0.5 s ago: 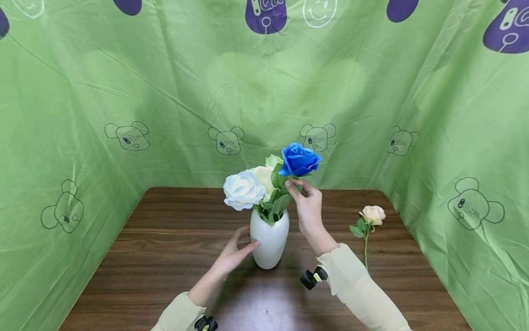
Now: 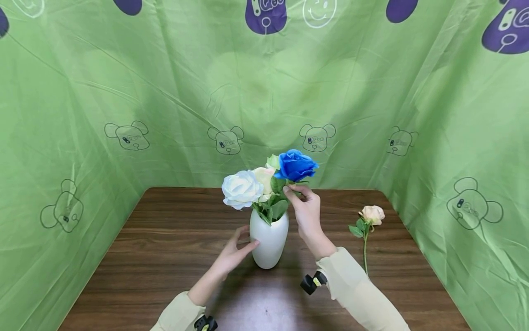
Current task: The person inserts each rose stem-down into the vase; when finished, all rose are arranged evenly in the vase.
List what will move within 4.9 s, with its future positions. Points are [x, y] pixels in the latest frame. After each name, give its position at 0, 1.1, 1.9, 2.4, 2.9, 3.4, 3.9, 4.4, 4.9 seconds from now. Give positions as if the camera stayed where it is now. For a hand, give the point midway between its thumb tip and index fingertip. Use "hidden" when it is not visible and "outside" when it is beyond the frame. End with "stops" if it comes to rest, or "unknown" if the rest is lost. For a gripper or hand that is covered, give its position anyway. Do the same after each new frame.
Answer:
dark blue rose: [295, 168] [294, 180] stops
peach rose: [371, 218] [371, 218] [371, 218] [371, 218] [371, 218] [371, 221] [364, 218] [346, 201] [329, 180]
right hand: [284, 189] [282, 199] [323, 213] [347, 224] [363, 235] [366, 244] [356, 241] [340, 224] [328, 214]

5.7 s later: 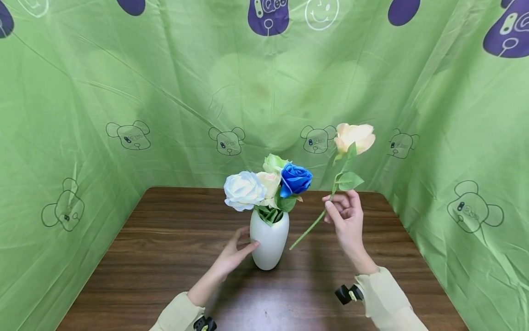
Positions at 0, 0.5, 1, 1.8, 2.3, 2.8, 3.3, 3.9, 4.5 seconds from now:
peach rose: [352, 143] [374, 125] [329, 136] [277, 135] [281, 128] [271, 151] [270, 164] [271, 170] [266, 169]
right hand: [332, 197] [329, 183] [307, 189] [284, 190] [287, 184] [278, 200] [276, 211] [274, 195] [267, 191]

